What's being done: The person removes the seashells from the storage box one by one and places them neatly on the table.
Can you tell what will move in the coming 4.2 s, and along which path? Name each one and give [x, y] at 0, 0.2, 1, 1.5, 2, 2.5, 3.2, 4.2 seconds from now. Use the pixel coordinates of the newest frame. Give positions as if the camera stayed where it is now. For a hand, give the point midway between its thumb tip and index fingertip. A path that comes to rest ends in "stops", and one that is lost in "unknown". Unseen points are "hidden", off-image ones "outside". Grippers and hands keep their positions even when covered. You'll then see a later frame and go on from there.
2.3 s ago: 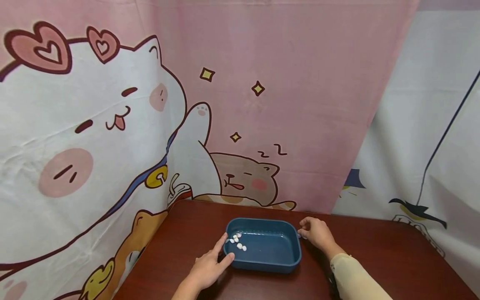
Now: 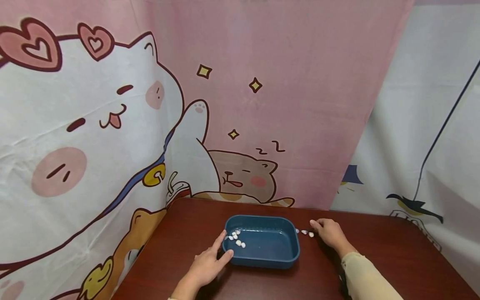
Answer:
blue plastic storage box: [261, 242] [261, 242] [261, 242] [251, 241] stops
right hand: [317, 227] [314, 229] [267, 224] [235, 250] [231, 248] [232, 244] [232, 252] [233, 249]

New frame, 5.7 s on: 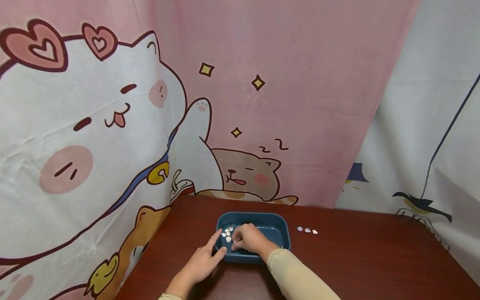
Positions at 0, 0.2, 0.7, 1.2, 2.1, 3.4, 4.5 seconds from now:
small lilac seashell: [234, 242] [236, 238] [304, 208] [323, 231] stops
right hand: [237, 246] [239, 240] [306, 210] [330, 231] [326, 235] [238, 230] [243, 236]

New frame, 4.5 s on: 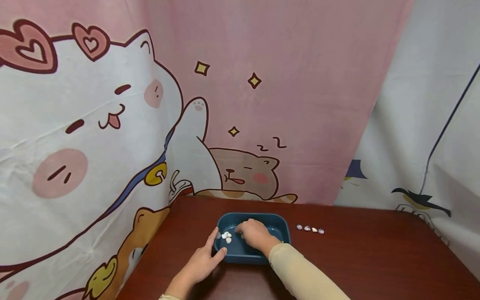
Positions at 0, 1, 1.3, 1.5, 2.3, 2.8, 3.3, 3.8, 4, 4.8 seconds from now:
small pale seashell: hidden [246, 239] [246, 239] [246, 240] [261, 217] [266, 216] stops
right hand: [243, 235] [248, 241] [248, 242] [248, 241] [263, 220] [269, 218] stops

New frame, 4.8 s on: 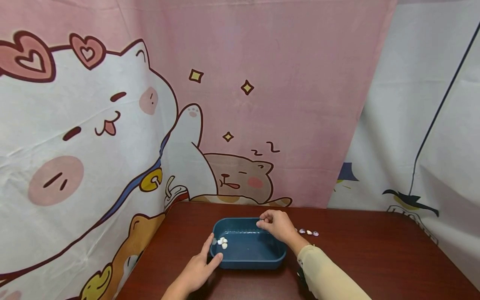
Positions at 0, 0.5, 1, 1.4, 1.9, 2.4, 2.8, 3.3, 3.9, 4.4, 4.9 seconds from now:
small pale seashell: [261, 220] [261, 220] [261, 220] [261, 220] [261, 230] [260, 238] [263, 221] [307, 223] [322, 234] stops
right hand: [264, 223] [264, 223] [264, 223] [264, 223] [264, 232] [263, 239] [266, 224] [311, 226] [326, 236] [326, 237] [316, 219]

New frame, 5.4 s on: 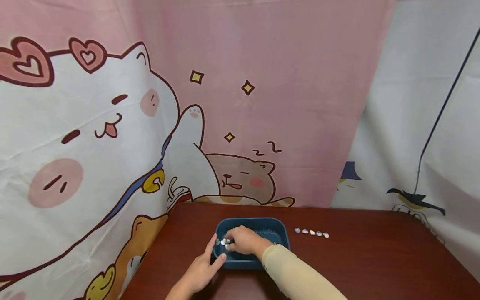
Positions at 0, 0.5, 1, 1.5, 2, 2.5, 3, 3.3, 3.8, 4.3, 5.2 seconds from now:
small white seashell: [228, 241] hidden hidden hidden [238, 243] [288, 209] [335, 228] [335, 237] [330, 236] stops
right hand: [232, 245] [233, 248] [240, 247] [239, 251] [240, 247] [292, 213] [340, 231] [340, 239] [332, 237] [286, 222] [232, 259]

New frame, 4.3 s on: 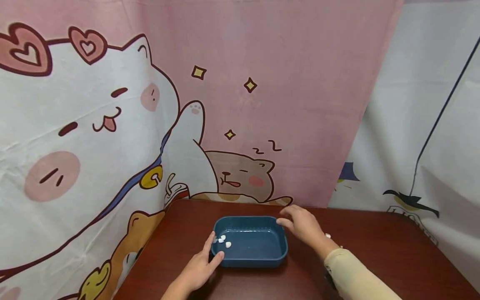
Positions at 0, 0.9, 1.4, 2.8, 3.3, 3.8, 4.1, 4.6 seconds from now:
small white seashell: [228, 244] hidden hidden [240, 247] stops
right hand: [285, 221] [230, 257] [225, 256] [244, 249] [249, 249] [251, 250] [249, 250] [246, 250]

